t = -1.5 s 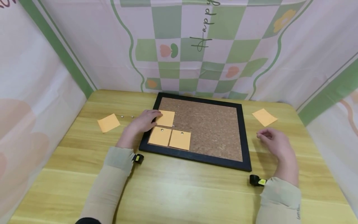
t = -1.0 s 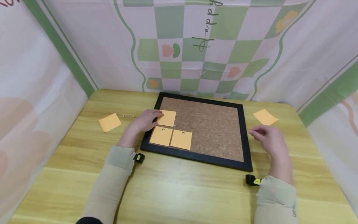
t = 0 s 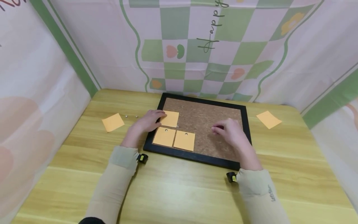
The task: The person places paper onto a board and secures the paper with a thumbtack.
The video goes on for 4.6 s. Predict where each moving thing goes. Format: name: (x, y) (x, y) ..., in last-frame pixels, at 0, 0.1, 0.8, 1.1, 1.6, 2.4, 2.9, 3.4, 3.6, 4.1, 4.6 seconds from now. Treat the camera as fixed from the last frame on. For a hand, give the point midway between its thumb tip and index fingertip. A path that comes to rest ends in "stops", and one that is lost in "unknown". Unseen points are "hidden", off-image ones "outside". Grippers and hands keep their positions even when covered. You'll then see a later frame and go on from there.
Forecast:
silver thumbtack: (213, 129) (208, 129) (184, 121) (178, 116) (171, 115) stops
right hand: (219, 128) (214, 127) (192, 119) (185, 116) (179, 114) stops

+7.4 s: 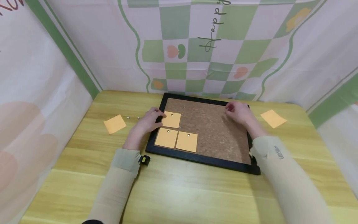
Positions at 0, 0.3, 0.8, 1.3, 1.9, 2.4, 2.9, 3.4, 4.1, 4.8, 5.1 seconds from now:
orange square paper: (274, 118) (274, 118) (273, 118) (273, 118) (272, 119) (273, 123) (275, 119) (257, 117) (236, 129) (225, 141) (220, 143)
right hand: (232, 110) (253, 109) (280, 114) (282, 116) (283, 120) (289, 119) (291, 113) (272, 111) (245, 121) (229, 131) (224, 134)

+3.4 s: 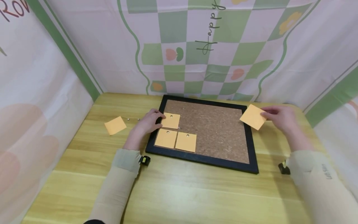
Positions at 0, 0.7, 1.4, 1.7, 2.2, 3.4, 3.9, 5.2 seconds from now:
orange square paper: (254, 117) (233, 129) (223, 141) (218, 143) (209, 145) stops
right hand: (268, 111) (242, 121) (227, 131) (222, 134) (213, 137) (210, 138) (210, 138) (213, 148)

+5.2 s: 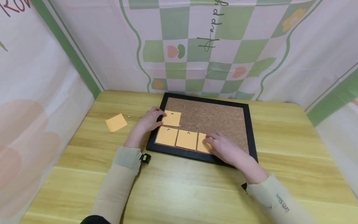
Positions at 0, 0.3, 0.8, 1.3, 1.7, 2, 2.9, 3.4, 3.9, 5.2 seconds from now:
silver thumbtack: (140, 116) (140, 116) (140, 116) (139, 117) (140, 117) (139, 118) (154, 115) (162, 119) (170, 120) (201, 140)
left hand: (172, 119) (168, 115) (148, 109) (148, 116) (148, 117) (147, 118) (161, 115) (169, 119) (176, 120) (208, 140)
right hand: (214, 147) (216, 148) (217, 149) (218, 150) (218, 151) (218, 151) (220, 150) stops

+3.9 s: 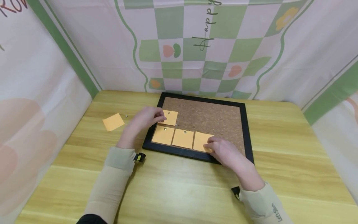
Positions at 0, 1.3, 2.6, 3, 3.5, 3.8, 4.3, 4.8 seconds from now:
silver thumbtack: (166, 119) (196, 138) (205, 136) stops
left hand: (172, 119) (204, 139) (213, 135) stops

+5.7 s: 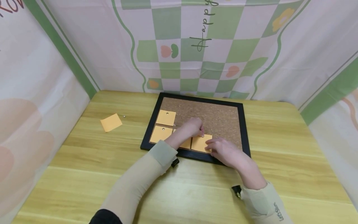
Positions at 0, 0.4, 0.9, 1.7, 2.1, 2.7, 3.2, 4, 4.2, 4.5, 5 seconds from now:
left hand: (211, 135) (211, 135) (211, 135) (210, 134) (210, 134) (209, 135) (197, 128) (147, 115) (132, 114) (120, 115) (118, 119)
right hand: (216, 152) (216, 152) (217, 151) (223, 148) (244, 139) (246, 140) stops

